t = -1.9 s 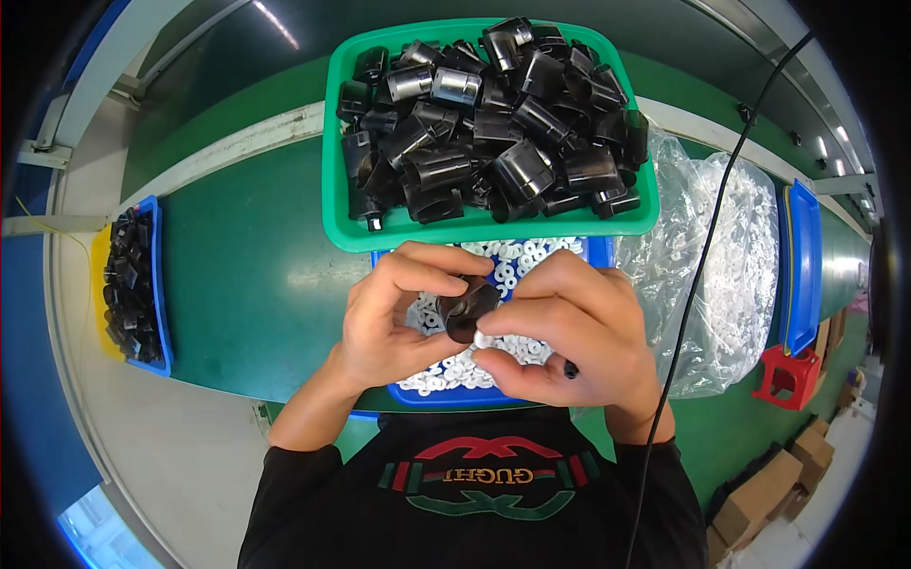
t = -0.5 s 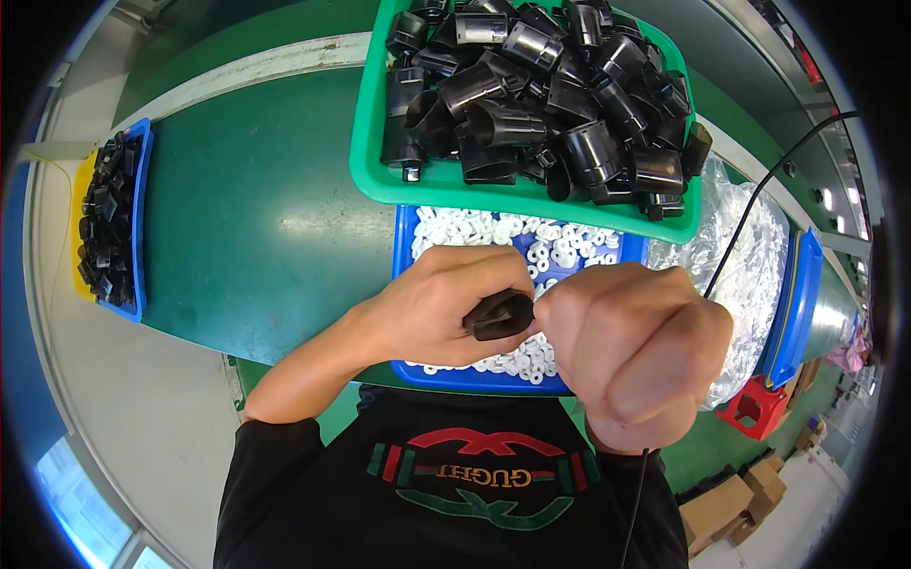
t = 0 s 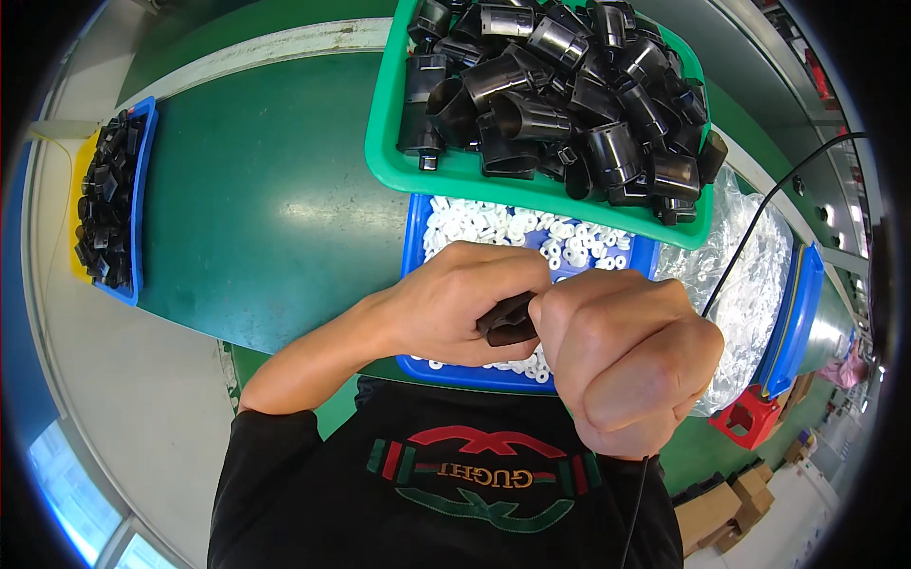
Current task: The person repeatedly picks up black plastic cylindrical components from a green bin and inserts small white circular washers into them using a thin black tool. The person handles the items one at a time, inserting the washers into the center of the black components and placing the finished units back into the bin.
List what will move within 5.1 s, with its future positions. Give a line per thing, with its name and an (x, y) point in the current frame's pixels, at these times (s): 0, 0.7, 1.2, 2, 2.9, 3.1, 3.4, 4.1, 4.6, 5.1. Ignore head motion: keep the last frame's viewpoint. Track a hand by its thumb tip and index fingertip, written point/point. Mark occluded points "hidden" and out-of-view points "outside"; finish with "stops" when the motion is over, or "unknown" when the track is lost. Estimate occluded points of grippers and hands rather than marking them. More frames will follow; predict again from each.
black plastic cylindrical component: (508, 319) (519, 320) (535, 311) (392, 163) outside outside outside outside hidden hidden
black plastic cylindrical component: hidden hidden hidden hidden hidden hidden hidden (514, 216) (471, 261) (496, 280)
thin black rod tool: hidden hidden hidden (650, 269) (604, 260) (603, 258) (615, 264) (627, 266) (636, 268) (592, 321)
left hand: (532, 341)/(530, 301) (530, 353)/(532, 314) (548, 345)/(543, 299) (403, 217)/(402, 157) outside outside (475, 12)/outside (507, 270)/(532, 186) (462, 298)/(512, 252) (477, 306)/(522, 233)
right hand: (538, 406)/(602, 415) (553, 409)/(607, 420) (547, 387)/(582, 401) (535, 279)/(552, 277) (515, 262)/(519, 256) (515, 259)/(519, 255) (527, 265)/(533, 259) (530, 278)/(537, 271) (529, 276)/(532, 256) (555, 292)/(562, 279)

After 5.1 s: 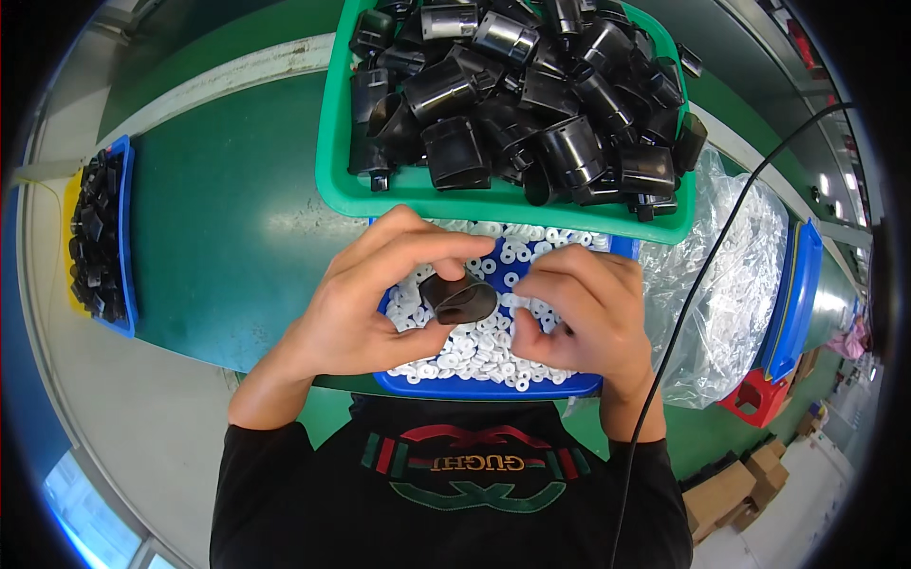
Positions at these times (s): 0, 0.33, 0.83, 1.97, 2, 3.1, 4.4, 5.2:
black plastic cylindrical component: (458, 297) (474, 317) (480, 335) (470, 329) (469, 329) (463, 315) outside outside
black plastic cylindrical component: (373, 33) (373, 33) (373, 33) (373, 33) (373, 33) (373, 33) (373, 33) (356, 7)
thin black rod tool: (567, 330) (578, 320) (578, 329) (521, 346) (513, 342) hidden (596, 260) (604, 258)
left hand: (445, 323)/(480, 248) (463, 349)/(500, 251) (477, 350)/(518, 271) (477, 352)/(484, 309) (477, 352)/(483, 308) (484, 328)/(475, 292) outside (365, 32)/(349, 6)
right hand: (527, 301)/(531, 290) (497, 339)/(501, 302) (495, 359)/(499, 314) (603, 466)/(639, 459) (588, 462)/(627, 458) (501, 383)/(547, 394) (490, 272)/(500, 256) (499, 284)/(511, 267)

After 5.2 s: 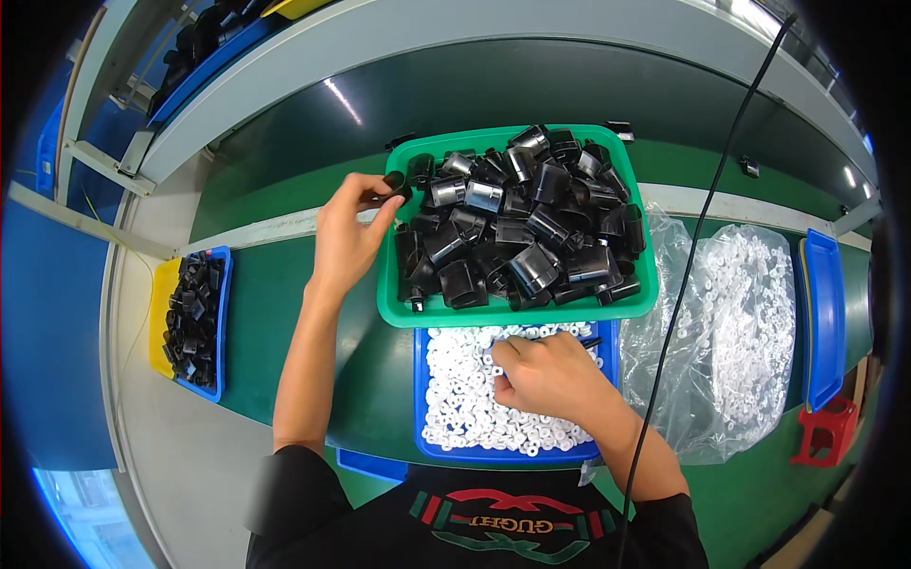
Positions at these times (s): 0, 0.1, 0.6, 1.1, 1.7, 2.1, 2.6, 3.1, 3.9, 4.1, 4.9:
black plastic cylindrical component: (387, 188) (394, 219) (485, 376) (488, 387) (499, 386) (479, 415) (478, 406) (484, 408) (443, 392) (428, 382) (386, 143)
thin black rod tool: (589, 343) (589, 342) (585, 333) (575, 332) (575, 331) (533, 355) (466, 390) (455, 389) (526, 359) (546, 353) (588, 339)
small white washer: hidden (502, 366) (504, 387) (492, 383) (498, 382) hidden hidden hidden hidden hidden hidden
left hand: (396, 204)/(383, 186) (395, 234)/(374, 202) (481, 391)/(469, 332) (482, 408)/(469, 343) (433, 360)/(436, 351) (489, 422)/(502, 394) (490, 424)/(489, 401) (494, 420)/(485, 395) (462, 412)/(451, 391) (453, 410)/(437, 376) (399, 147)/(384, 138)
right hand: (508, 375)/(515, 361) (512, 373)/(520, 360) (520, 391)/(517, 373) (502, 411)/(503, 371) (512, 397)/(510, 366) (504, 419)/(479, 387) (489, 446)/(534, 455) (454, 444)/(493, 452) (531, 424)/(536, 431) (529, 386)/(514, 383) (513, 356)/(515, 350)

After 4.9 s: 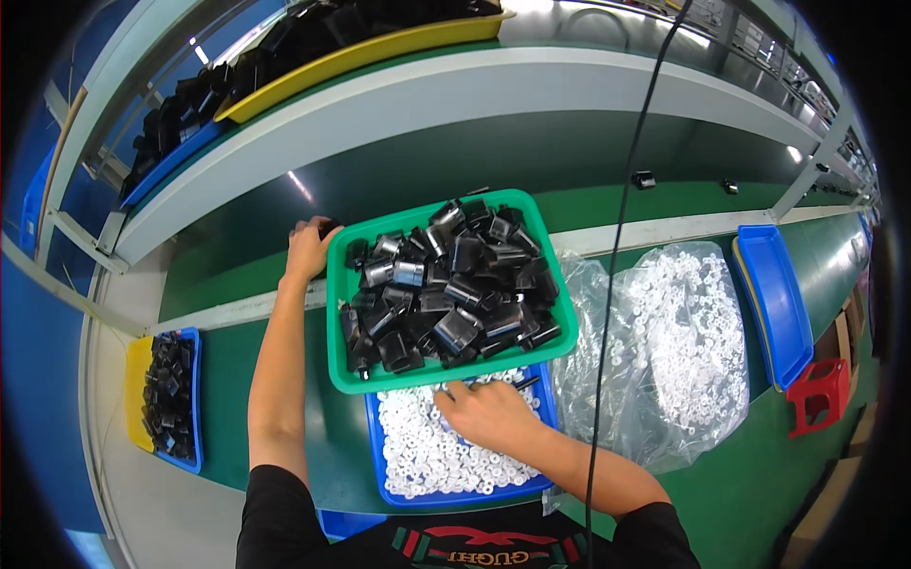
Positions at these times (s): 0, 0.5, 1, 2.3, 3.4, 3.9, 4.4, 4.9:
black plastic cylindrical component: (327, 228) hidden hidden (551, 186) stops
black plastic cylindrical component: (357, 252) (358, 247) (359, 242) (429, 424) (451, 445) (459, 440) (442, 428) (419, 433)
thin black rod tool: (525, 383) (517, 384) (507, 386) (492, 382) (493, 420) (482, 406) (482, 414) hidden
small white washer: hidden hidden hidden (451, 442) hidden hidden hidden (423, 427)
left hand: (340, 230)/(326, 222) (362, 246)/(347, 227) (365, 253)/(349, 226) (436, 450)/(426, 414) (452, 463)/(435, 433) (444, 442)/(431, 428) (400, 408)/(404, 402) (429, 445)/(438, 404)
right hand: (459, 408)/(459, 403) (442, 430)/(447, 413) (444, 430)/(442, 422) (440, 446)/(447, 428) (441, 479)/(442, 435) (441, 464)/(443, 420) (440, 439)/(423, 405) (466, 441)/(453, 436)

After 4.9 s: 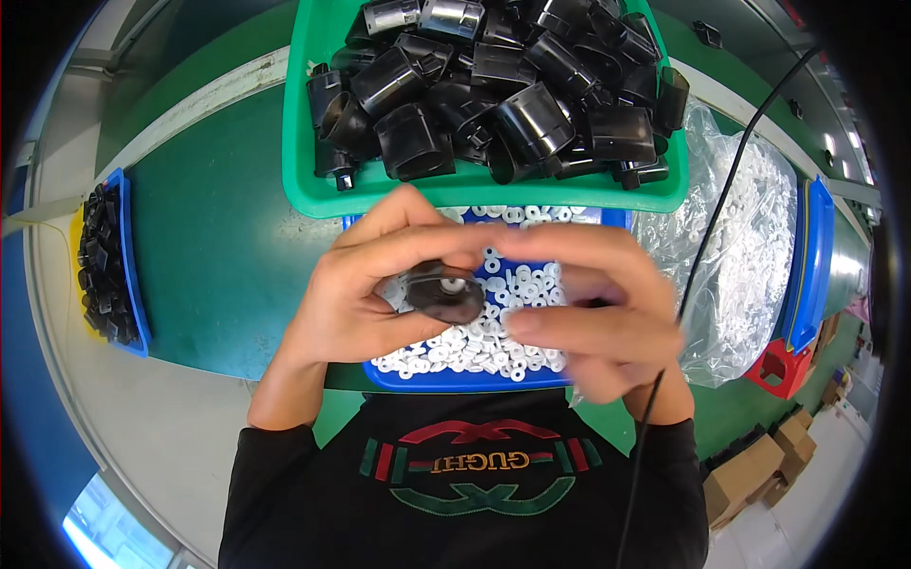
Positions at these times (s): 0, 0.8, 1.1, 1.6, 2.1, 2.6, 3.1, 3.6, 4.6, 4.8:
black plastic cylindrical component: (444, 292) (449, 306) (454, 307) (445, 316) (425, 283) (233, 169) outside outside outside outside
black plastic cylindrical component: (391, 14) (391, 14) (391, 14) (391, 14) (391, 14) (391, 14) (391, 14) (391, 14) (401, 139) (435, 232)
thin black rod tool: hidden hidden hidden hidden (450, 306) (563, 254) (598, 238) (599, 239) (619, 225) (619, 225)
small white washer: (453, 283) hidden hidden hidden hidden (240, 172) hidden hidden hidden hidden
left hand: (455, 311)/(487, 246) (480, 324)/(505, 287) (489, 330)/(513, 286) (490, 342)/(502, 292) (458, 302)/(465, 260) (192, 211)/(279, 114) (302, 1)/outside outside (403, 190)/(443, 76) (425, 273)/(437, 200)
right hand: (543, 333)/(531, 328) (477, 451)/(561, 423) (477, 413)/(548, 423) (455, 411)/(541, 419) (636, 445)/(643, 434) (536, 277)/(522, 258) (494, 264)/(500, 258) (499, 261)/(506, 253) (494, 277)/(517, 268) (506, 293)/(525, 279)

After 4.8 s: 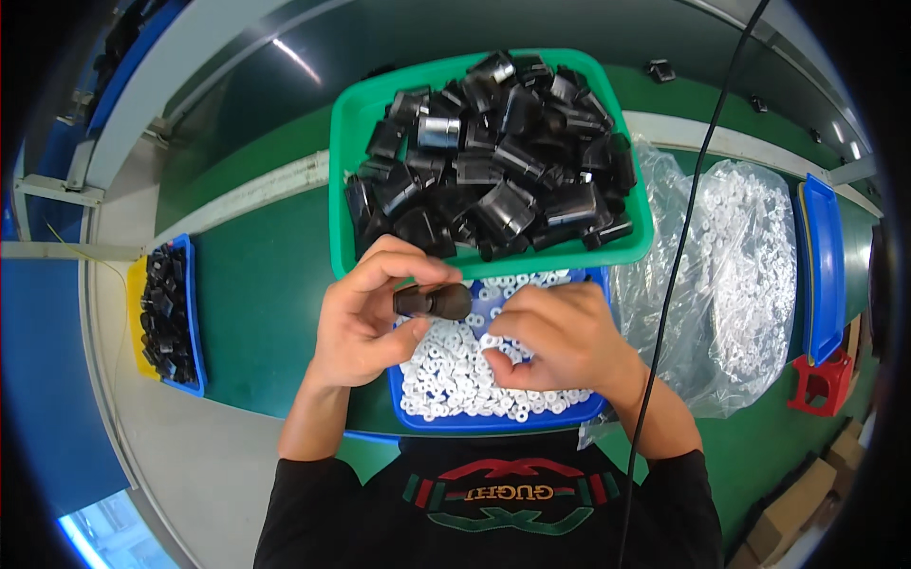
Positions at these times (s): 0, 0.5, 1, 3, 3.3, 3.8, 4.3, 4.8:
black plastic cylindrical component: (433, 300) (480, 339) (483, 351) (447, 350) (446, 356) (397, 381) (251, 169) (334, 96)
thin black rod tool: (588, 280) (571, 279) (564, 281) hidden hidden hidden (592, 290) (586, 288)
small white washer: (491, 343) (501, 347) hidden hidden hidden (395, 370) hidden hidden
left hand: (428, 328)/(434, 278) (462, 357)/(477, 320) (471, 371)/(480, 305) (465, 382)/(488, 338) (449, 383)/(477, 346) (433, 385)/(406, 377) (243, 166)/(272, 157) (348, 104)/(336, 85)
right hand: (498, 344)/(507, 331) (506, 352)/(506, 324) (500, 360)/(491, 325) (462, 396)/(514, 399) (476, 407)/(520, 409) (548, 349)/(560, 348) (507, 329)/(510, 321) (507, 322)/(512, 316)

